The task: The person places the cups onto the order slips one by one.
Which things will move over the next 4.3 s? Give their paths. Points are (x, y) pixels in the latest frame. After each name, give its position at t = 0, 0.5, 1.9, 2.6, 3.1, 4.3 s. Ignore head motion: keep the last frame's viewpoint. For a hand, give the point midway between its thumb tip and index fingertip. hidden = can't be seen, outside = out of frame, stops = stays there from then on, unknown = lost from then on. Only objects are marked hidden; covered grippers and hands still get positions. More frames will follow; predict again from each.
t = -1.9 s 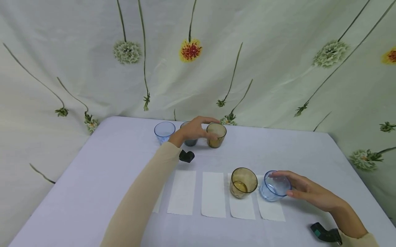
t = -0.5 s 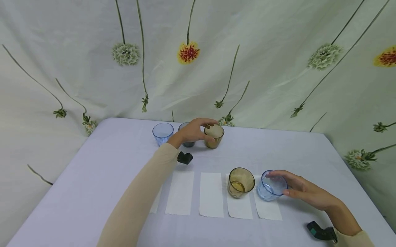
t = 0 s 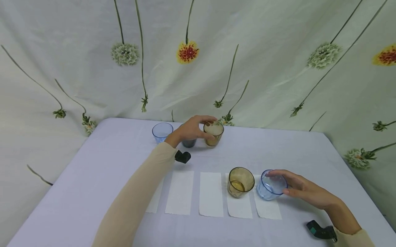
amber glass cup: (213, 133) (215, 132) (210, 146) (209, 160) (208, 170) (209, 179)
left hand: (208, 129) (210, 127) (207, 144) (206, 161) (205, 171) (207, 179)

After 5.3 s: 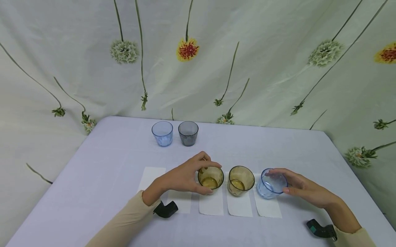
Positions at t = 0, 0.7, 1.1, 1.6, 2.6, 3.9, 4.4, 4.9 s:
left hand: (209, 180) (210, 180) (210, 180) (210, 180) (211, 180) (205, 167) (196, 153) (189, 133)

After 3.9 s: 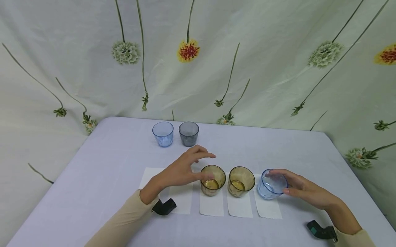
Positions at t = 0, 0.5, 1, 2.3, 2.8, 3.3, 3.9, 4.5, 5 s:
left hand: (206, 167) (197, 153) (189, 134) (193, 127) (192, 128) stops

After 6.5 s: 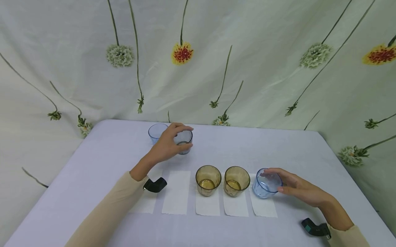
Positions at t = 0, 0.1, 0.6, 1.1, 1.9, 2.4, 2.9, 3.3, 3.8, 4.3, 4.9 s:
gray glass cup: (183, 141) (182, 143) (181, 150) (179, 159) (178, 171) (177, 174) (177, 176) (177, 178) stops
left hand: (185, 138) (185, 140) (183, 148) (183, 159) (182, 172) (182, 175) (181, 177) (181, 179) stops

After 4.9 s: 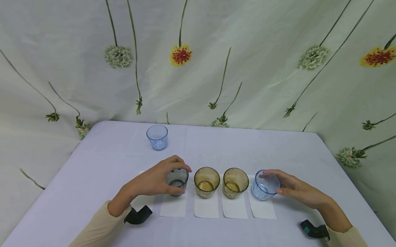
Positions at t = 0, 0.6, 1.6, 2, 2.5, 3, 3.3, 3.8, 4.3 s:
left hand: (180, 182) (180, 182) (178, 172) (173, 165) (164, 155) (150, 141) (146, 130) (150, 125) (152, 126)

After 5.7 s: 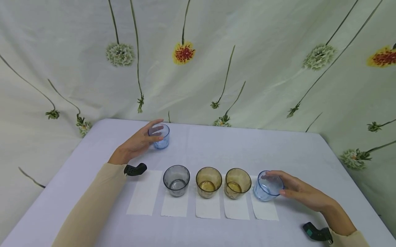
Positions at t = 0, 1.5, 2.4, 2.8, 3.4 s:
blue glass cup: (159, 136) (160, 138) (151, 144) (148, 153) (144, 171)
left hand: (155, 129) (158, 132) (150, 138) (148, 148) (144, 169)

